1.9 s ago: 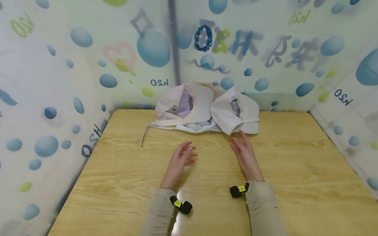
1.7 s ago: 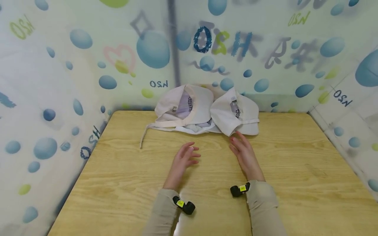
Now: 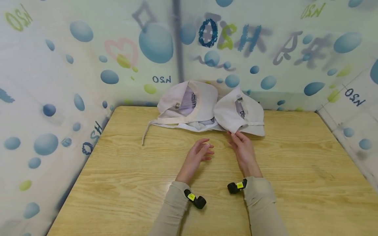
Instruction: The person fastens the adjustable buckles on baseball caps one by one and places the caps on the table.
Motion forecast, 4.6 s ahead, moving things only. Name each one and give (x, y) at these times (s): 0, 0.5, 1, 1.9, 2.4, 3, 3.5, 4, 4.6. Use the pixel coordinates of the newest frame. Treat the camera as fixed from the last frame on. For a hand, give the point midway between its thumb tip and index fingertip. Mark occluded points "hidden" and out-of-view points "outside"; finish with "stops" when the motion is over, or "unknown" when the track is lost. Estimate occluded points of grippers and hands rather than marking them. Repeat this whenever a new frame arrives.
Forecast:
white baseball cap with black lettering: (238, 112) (234, 117) (218, 125) (215, 135) (218, 137) (222, 139) (230, 147) (232, 148) (230, 142)
left hand: (205, 142) (205, 142) (195, 137) (193, 140) (196, 139) (201, 142) (208, 148) (210, 151) (213, 150)
right hand: (228, 132) (240, 133) (230, 145) (238, 147) (237, 133) (245, 126) (246, 133) (242, 130) (239, 132)

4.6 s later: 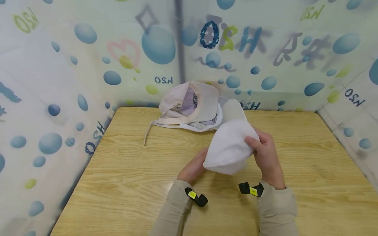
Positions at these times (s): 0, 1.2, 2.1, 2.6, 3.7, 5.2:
white baseball cap with black lettering: (232, 142) (219, 130) (214, 134) (213, 134) (207, 132) (209, 125)
left hand: (215, 150) (192, 133) (189, 131) (188, 129) (181, 127) (216, 162)
right hand: (240, 131) (238, 129) (233, 133) (230, 135) (225, 144) (227, 136)

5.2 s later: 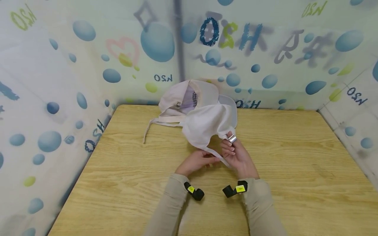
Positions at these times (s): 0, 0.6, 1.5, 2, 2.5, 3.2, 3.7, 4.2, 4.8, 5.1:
white baseball cap with black lettering: (209, 124) (208, 123) (199, 118) (198, 118) (199, 118) (201, 118) (202, 118) (202, 116) (201, 116) (199, 118)
left hand: (215, 161) (217, 163) (193, 143) (191, 140) (196, 142) (207, 145) (210, 145) (209, 142) (203, 141) (202, 142)
right hand: (227, 135) (226, 134) (216, 137) stops

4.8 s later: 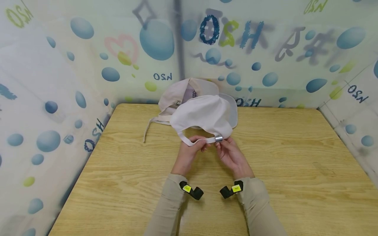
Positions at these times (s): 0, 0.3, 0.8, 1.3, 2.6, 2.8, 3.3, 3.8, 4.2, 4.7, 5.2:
white baseball cap with black lettering: (201, 115) (200, 117) (200, 117) (199, 117) (200, 121) stops
left hand: (203, 140) (202, 141) (204, 140) (206, 141) (199, 146) stops
right hand: (217, 138) (214, 139) (213, 139) (211, 139) (212, 141) (212, 142) (209, 144) (211, 142) (214, 140) (212, 142) (211, 142)

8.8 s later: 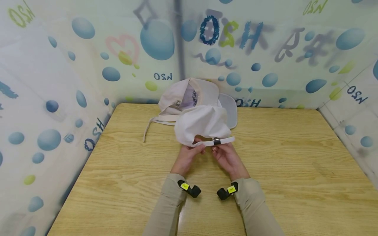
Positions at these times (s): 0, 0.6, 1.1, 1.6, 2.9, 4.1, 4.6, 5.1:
right hand: (213, 142) (212, 142) (212, 142) (211, 142) (209, 143) (207, 144) (204, 147) (205, 146)

